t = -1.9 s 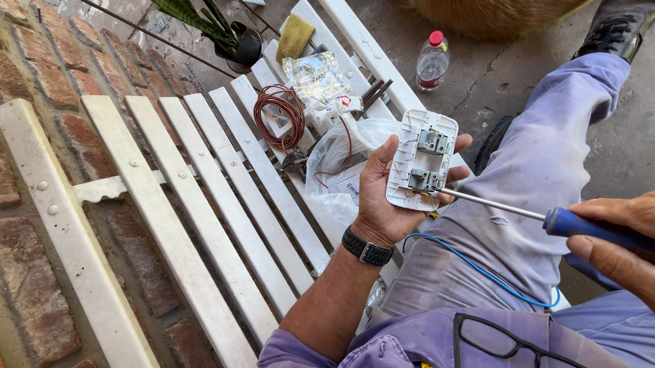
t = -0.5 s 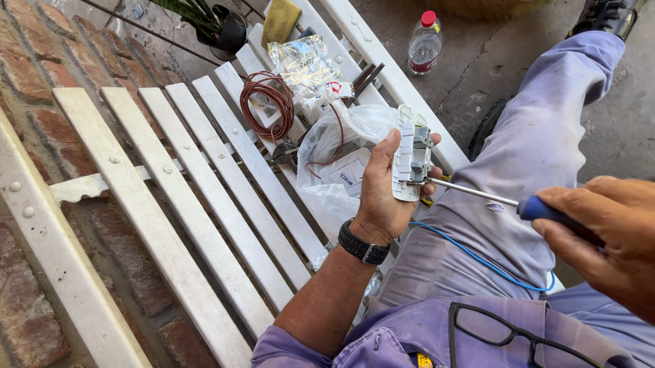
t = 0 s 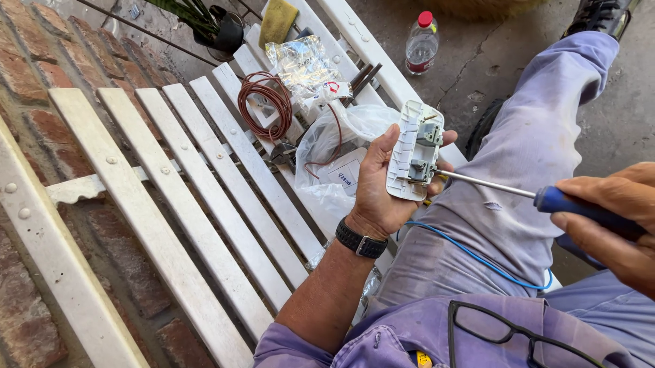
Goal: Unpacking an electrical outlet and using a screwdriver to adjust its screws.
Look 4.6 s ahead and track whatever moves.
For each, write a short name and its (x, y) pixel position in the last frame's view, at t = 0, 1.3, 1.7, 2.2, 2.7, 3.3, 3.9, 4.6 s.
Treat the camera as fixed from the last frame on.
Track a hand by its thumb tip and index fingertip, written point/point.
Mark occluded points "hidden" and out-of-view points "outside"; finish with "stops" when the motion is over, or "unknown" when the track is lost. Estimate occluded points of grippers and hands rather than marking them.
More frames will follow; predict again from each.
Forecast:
white electrical outlet: (416, 151) (407, 157) (377, 144) (372, 155) (363, 143) (459, 144) (618, 104) (639, 92)
blue screwdriver with gray ribbed grip: (542, 198) (527, 187) outside outside outside (646, 133) (620, 159) (603, 167)
left hand: (394, 127)/(434, 125) (391, 129)/(423, 125) (352, 118)/(393, 112) (344, 132)/(391, 123) (338, 125)/(381, 112) (437, 119)/(489, 104) (574, 64)/outside (592, 51)/outside
right hand: (564, 222)/(558, 184) (545, 189)/(534, 173) outside/(652, 34) outside outside outside/(614, 137) (621, 125)/(592, 162) (612, 137)/(576, 157)

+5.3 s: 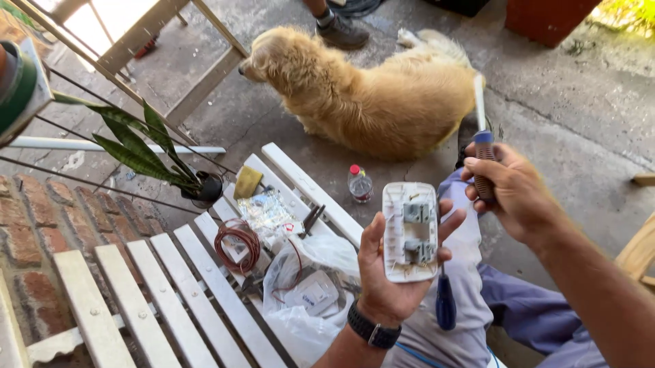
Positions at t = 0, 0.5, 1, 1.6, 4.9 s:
white electrical outlet: (410, 232) (393, 235) (389, 240) (361, 238) (344, 272)
blue screwdriver with gray ribbed grip: (483, 140) (450, 75) (417, 42) hidden hidden
long dark blue screwdriver: (443, 276) (433, 270) (425, 274) (393, 278) (507, 322)
left hand: (381, 215)/(429, 194) (363, 220)/(410, 198) (356, 226)/(409, 204) (333, 227)/(376, 202) (328, 289)/(351, 238)
right hand: (468, 162)/(469, 153) (438, 97)/(439, 94) (409, 61)/(410, 60) (433, 309)/(419, 283) (570, 351)/(541, 324)

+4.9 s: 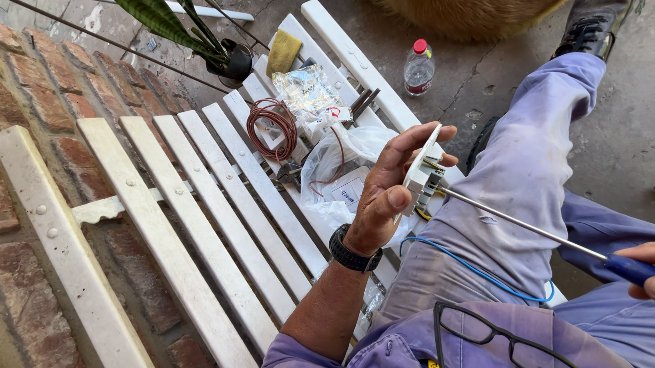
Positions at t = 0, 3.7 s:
white electrical outlet: (423, 172) (456, 190)
long dark blue screwdriver: (573, 245) (578, 258)
left hand: (402, 193)/(433, 128) (449, 228)/(477, 146)
right hand: (640, 283)/(611, 252) (617, 283)/(591, 281)

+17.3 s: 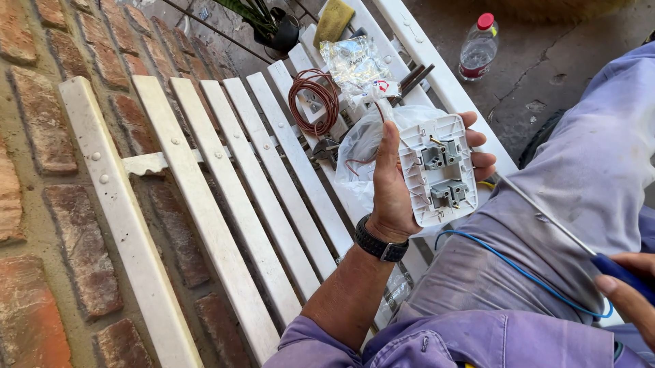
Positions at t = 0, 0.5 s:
white electrical outlet: (438, 170) (390, 153)
long dark blue screwdriver: (583, 246) (551, 213)
left hand: (386, 125)/(471, 117) (356, 115)/(402, 114)
right hand: (603, 281)/(607, 261) (568, 240)/(575, 224)

